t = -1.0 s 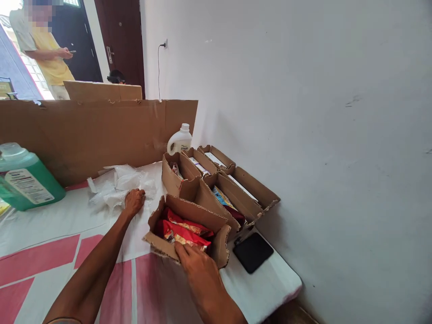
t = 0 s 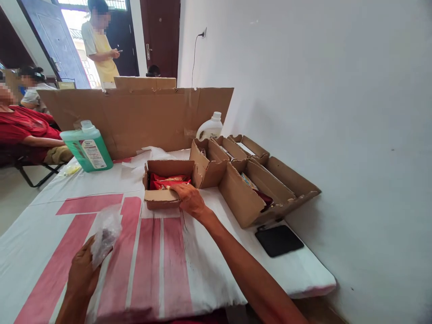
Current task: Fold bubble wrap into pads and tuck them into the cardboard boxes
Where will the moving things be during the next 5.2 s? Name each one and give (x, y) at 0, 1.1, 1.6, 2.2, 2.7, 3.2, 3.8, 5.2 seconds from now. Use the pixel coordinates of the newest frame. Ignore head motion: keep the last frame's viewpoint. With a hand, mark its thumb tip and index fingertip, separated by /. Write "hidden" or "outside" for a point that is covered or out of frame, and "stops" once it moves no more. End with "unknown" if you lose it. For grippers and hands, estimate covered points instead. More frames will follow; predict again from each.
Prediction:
clear bubble wrap sheet: (106, 234) (163, 263) (168, 255) (166, 262) (170, 271) (169, 278) (168, 275) (166, 253)
left hand: (110, 244)/(110, 235) (127, 251)/(127, 243) unknown
right hand: (180, 196)/(168, 188) (195, 259)/(193, 263) (147, 302)/(148, 268) (170, 238)/(175, 217) (197, 262)/(200, 234) (209, 323)/(196, 272) (205, 275)/(198, 272) (199, 255)/(201, 261)

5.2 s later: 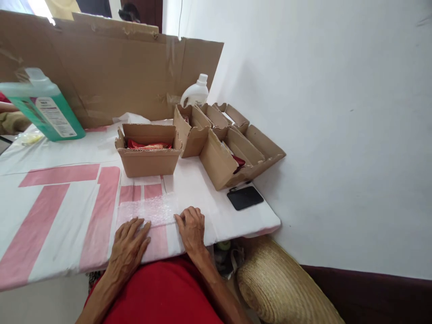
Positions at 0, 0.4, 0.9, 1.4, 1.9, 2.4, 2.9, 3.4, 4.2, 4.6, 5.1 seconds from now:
clear bubble wrap sheet: (146, 213) (143, 212) (148, 209) (162, 222) (170, 230) (170, 231) (171, 232) (175, 233) (172, 231) stops
left hand: (144, 236)/(150, 223) (144, 238)/(149, 223) (145, 232)/(152, 222) (156, 249)/(166, 236) (156, 252)/(167, 249) (157, 253)/(168, 249) (156, 253)/(167, 249) (160, 253)/(167, 249) (158, 252)/(167, 250) (159, 256)/(170, 250) (158, 255)/(182, 239)
right hand: (177, 213)/(179, 217) (152, 232)/(154, 210) (155, 227)/(152, 223) (179, 224)/(174, 225) (189, 227)/(178, 218) (178, 198)/(177, 200) (184, 199)/(181, 200) (193, 202)/(189, 204) (179, 194)/(179, 197) (176, 195)/(178, 197) (177, 236)/(171, 223)

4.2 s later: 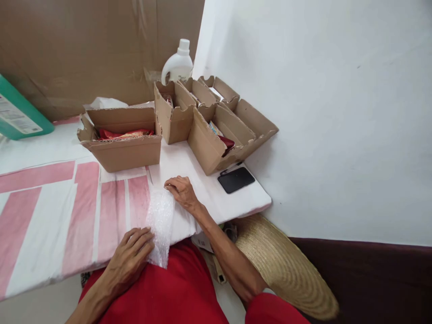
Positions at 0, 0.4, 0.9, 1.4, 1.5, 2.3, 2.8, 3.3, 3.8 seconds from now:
clear bubble wrap sheet: (160, 226) (160, 225) (160, 224) (162, 224) (161, 223) (162, 211) (163, 209) (162, 199) (163, 197)
left hand: (146, 250)/(155, 246) (147, 253)/(159, 246) (148, 252)/(171, 233) (148, 247)/(161, 240) (151, 244)/(162, 238) (156, 230)/(159, 218) (150, 221)/(157, 213) (154, 205)/(156, 191) (157, 208)/(162, 194)
right hand: (165, 186)/(166, 189) (163, 187)/(165, 189) (164, 231)/(158, 218) (178, 231)/(169, 217) (176, 244)/(166, 230) (176, 222)/(173, 213) (172, 220)/(171, 220) (169, 188)/(169, 185) (167, 206)/(164, 193)

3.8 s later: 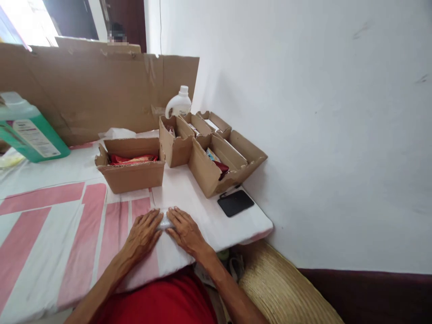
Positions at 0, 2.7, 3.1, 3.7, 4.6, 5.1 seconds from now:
cardboard box with red and orange snack packets: (131, 166) (131, 162) (146, 160) (79, 167) outside (4, 169)
clear bubble wrap sheet: (165, 219) (136, 157) (150, 161) (99, 162) (5, 168) outside
left hand: (158, 230)/(164, 215) (103, 174)/(114, 171) (113, 180)/(116, 171) (74, 198)/(66, 191) (32, 192)/outside unknown
right hand: (168, 228)/(166, 214) (180, 168)/(170, 165) unknown

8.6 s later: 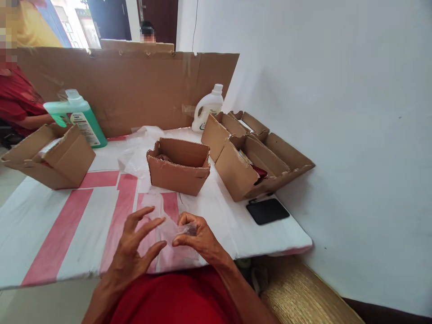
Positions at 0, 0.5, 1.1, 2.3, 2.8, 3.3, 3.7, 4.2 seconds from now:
clear bubble wrap sheet: (165, 241) (155, 225) (167, 229) (164, 237) (161, 246) (161, 239) (161, 239) (158, 235)
left hand: (160, 240)/(162, 221) (162, 251)/(168, 255) (150, 230)/(147, 209) (148, 269)/(150, 238) (124, 262)/(134, 250) (129, 257)/(135, 248) (128, 251)/(132, 249) (127, 248)/(127, 253)
right hand: (171, 240)/(183, 233) (185, 208)/(189, 216) (135, 238)/(141, 208) (196, 272)/(191, 233) (203, 253)/(197, 238) (203, 240)/(200, 242) (203, 231)/(199, 234) (198, 238)/(197, 237)

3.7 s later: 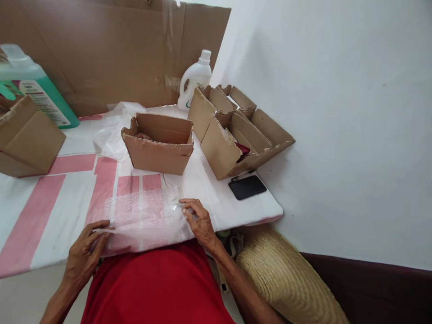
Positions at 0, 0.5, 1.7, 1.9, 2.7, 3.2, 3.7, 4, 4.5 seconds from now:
clear bubble wrap sheet: (143, 221) (140, 217) (143, 213) (142, 211) (141, 208) (142, 210) (147, 205) (157, 212) (164, 215)
left hand: (108, 235)/(113, 232) (107, 233)/(108, 237) (111, 229)/(105, 239) (109, 226)/(105, 235) (138, 239)/(143, 221) (142, 236)/(145, 217) (137, 232)/(139, 214) (135, 240)/(150, 231) (158, 234)/(162, 212)
right hand: (185, 209)/(181, 212) (181, 216)/(180, 215) (183, 211)/(179, 212) (182, 208)/(178, 210) (142, 232)/(142, 212) (170, 223)/(181, 198) (145, 226)/(148, 228) (169, 218)/(166, 220) (170, 235)/(164, 234)

